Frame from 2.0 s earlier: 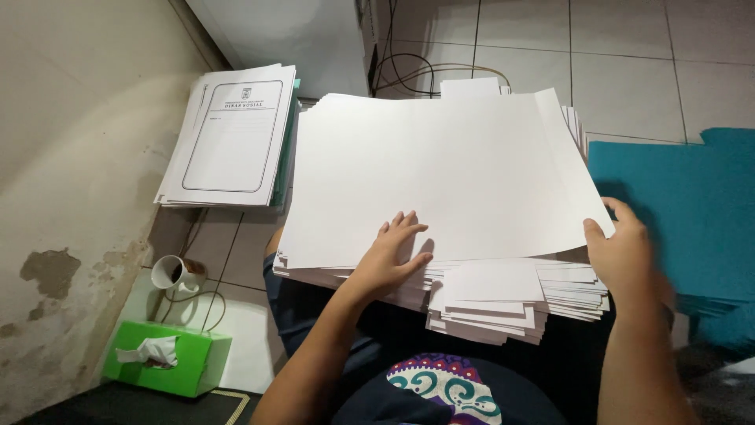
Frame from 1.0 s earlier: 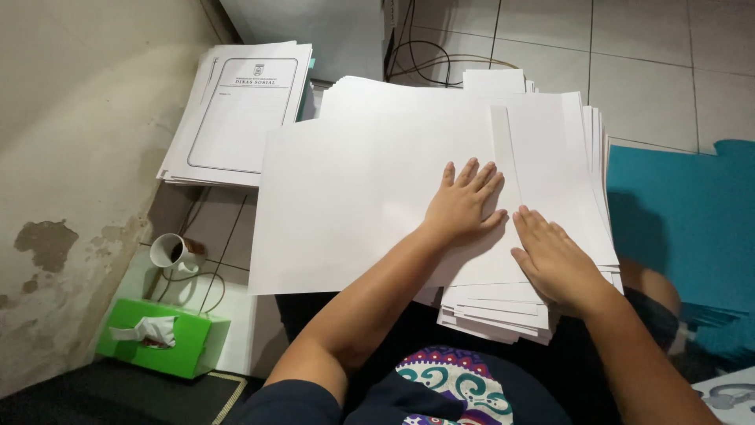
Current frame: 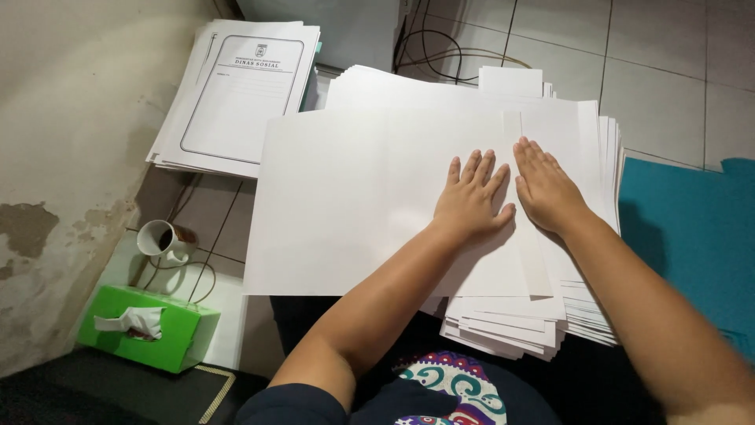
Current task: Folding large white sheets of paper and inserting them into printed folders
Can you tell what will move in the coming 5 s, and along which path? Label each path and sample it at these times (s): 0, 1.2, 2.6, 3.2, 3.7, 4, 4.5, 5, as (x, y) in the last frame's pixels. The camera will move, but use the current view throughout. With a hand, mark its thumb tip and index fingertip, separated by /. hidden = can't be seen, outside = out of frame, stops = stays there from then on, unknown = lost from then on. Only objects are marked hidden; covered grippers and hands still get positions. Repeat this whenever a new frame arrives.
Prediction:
white printed folder sheet: (392, 201) (393, 201) (393, 201) (398, 201) (428, 205) (534, 211) (436, 199) (433, 209)
left hand: (514, 207)/(506, 168) (513, 197)/(502, 159) (499, 188)/(495, 154) (509, 217)/(522, 190) (527, 250)/(543, 247) (486, 254)/(499, 254) (394, 207)/(401, 203) (382, 224)/(353, 187)
right hand: (518, 177)/(516, 149) (508, 151)/(513, 124) (509, 209)/(518, 179) (524, 272)/(539, 251) (584, 256)/(595, 235) (706, 262)/(713, 257) (440, 327)/(443, 274) (488, 275)/(506, 233)

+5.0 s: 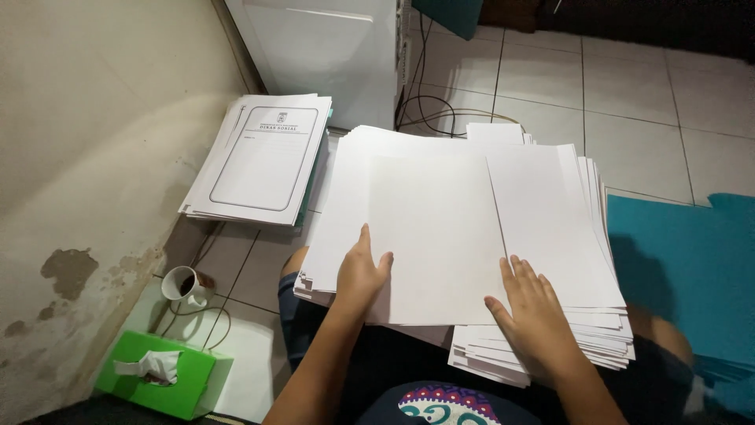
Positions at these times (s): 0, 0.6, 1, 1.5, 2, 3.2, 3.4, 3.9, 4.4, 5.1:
white printed folder sheet: (434, 238) (428, 235) (432, 234) (432, 237) (435, 230) (438, 232) (434, 237) (452, 220) (445, 195) (255, 136)
left hand: (388, 254)/(362, 222) (484, 209)/(482, 183) (470, 200)/(471, 177) (447, 194)/(441, 172) (389, 203)/(372, 184) (426, 221)/(418, 195) (459, 321)/(445, 260) (422, 289)/(444, 262) (413, 284)/(415, 285) (272, 197)/(269, 212)
right hand: (489, 298)/(503, 259) (486, 293)/(493, 258) (475, 191)/(482, 167) (481, 219)/(487, 194) (480, 219)/(486, 194) (489, 275)/(501, 246) (492, 283)/(504, 255) (558, 265)/(540, 248) (486, 265)/(490, 243) (469, 282)/(467, 270)

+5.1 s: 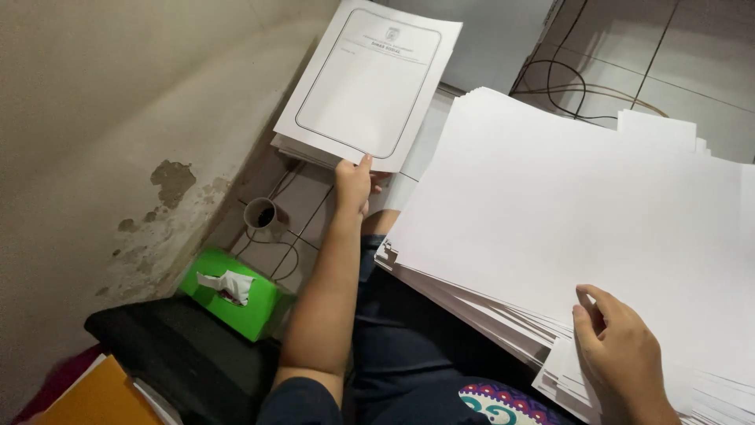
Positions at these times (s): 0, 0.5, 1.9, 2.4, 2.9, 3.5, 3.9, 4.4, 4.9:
white printed folder sheet: (368, 85) (373, 101) (354, 97) stops
left hand: (368, 156)/(362, 173) (371, 155)/(352, 157) unknown
right hand: (580, 312)/(576, 296) (580, 310)/(579, 291) (728, 352)/(748, 341) (723, 365)/outside (621, 397)/(633, 338) (651, 343)/(677, 319) (624, 331)/(645, 302) (617, 331)/(639, 301) (631, 338)/(659, 311)

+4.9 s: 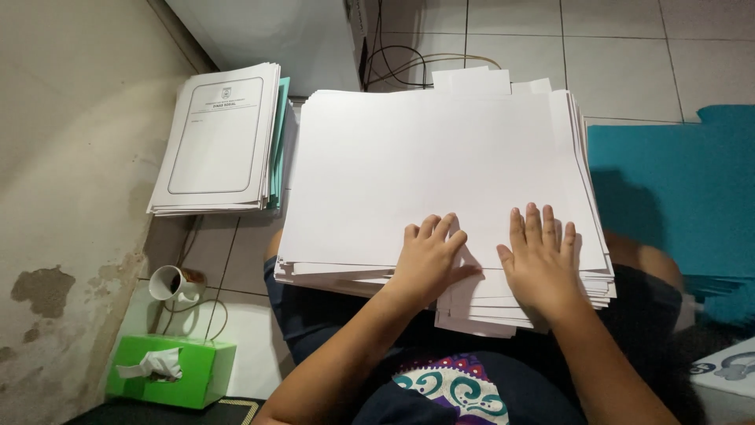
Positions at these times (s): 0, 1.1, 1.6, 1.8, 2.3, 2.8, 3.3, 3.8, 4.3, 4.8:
white printed folder sheet: (434, 177) (377, 179) (363, 176) (361, 176) (361, 173) (364, 172) (364, 172) (368, 172) (482, 186) (440, 185)
left hand: (477, 266)/(461, 243) (438, 265)/(455, 243) (444, 268)/(464, 242) (443, 271)/(470, 248) (443, 271)/(470, 250) (442, 266)/(469, 249) (441, 264)/(469, 250) (436, 251)/(461, 240) (381, 255)/(389, 245) (357, 167)/(352, 148)
right hand: (496, 245)/(513, 215) (505, 240)/(501, 217) (471, 253)/(475, 219) (468, 223)/(477, 194) (470, 180)/(485, 154) (472, 162)/(488, 139) (471, 154)/(487, 132) (523, 130)/(532, 118) (600, 170)/(592, 159) (524, 167)/(536, 147)

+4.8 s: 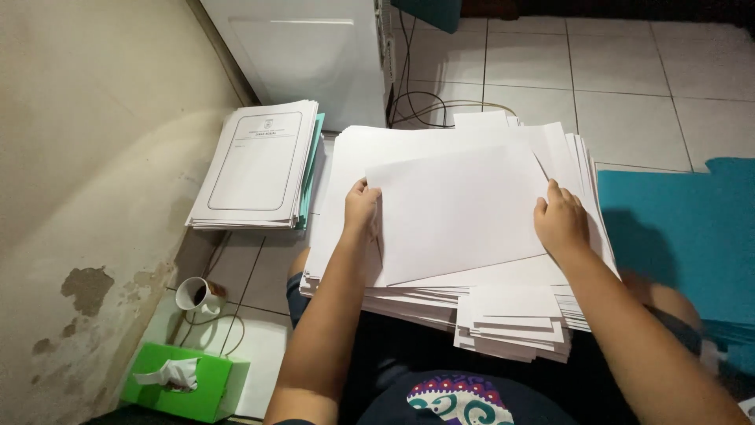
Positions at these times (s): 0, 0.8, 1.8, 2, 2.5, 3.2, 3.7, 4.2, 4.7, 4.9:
left hand: (386, 190)/(381, 174) (430, 193)/(408, 173) (429, 194)/(412, 171) (427, 193)/(419, 172) (417, 193)/(398, 172) (398, 198)/(373, 178) (418, 168)/(400, 150) (411, 183)/(401, 163) (467, 241)/(466, 215) (420, 204)/(412, 181)
right hand: (542, 200)/(552, 182) (479, 193)/(496, 170) (493, 194)/(511, 172) (435, 191)/(436, 170) (494, 184)/(515, 163) (506, 198)/(528, 169) (454, 188)/(460, 161) (495, 175)/(509, 152) (484, 235)/(508, 207) (501, 220)/(528, 192)

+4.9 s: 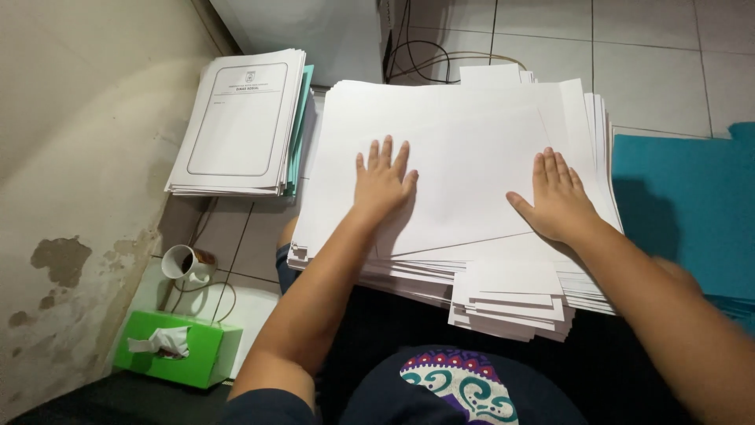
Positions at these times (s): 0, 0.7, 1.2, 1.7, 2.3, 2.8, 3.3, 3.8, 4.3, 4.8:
white printed folder sheet: (466, 179) (457, 175) (468, 181) (462, 195) (548, 204) (454, 81) (223, 92) (234, 121) (241, 120) (241, 120)
left hand: (418, 174)/(410, 148) (418, 149)/(404, 125) (426, 165)/(398, 139) (424, 248)/(406, 201) (379, 256)/(396, 243) (373, 258)/(385, 228) (249, 171)/(254, 183) (237, 178)/(237, 187) (436, 247)/(438, 235) (474, 284)/(469, 230)
right hand: (507, 193)/(538, 162) (483, 142)/(500, 116) (530, 210)/(557, 191) (571, 206)/(562, 183) (555, 203)/(551, 165) (473, 193)/(475, 163) (402, 220)/(416, 187) (402, 218)/(416, 186) (478, 250)/(473, 223) (508, 302)/(501, 235)

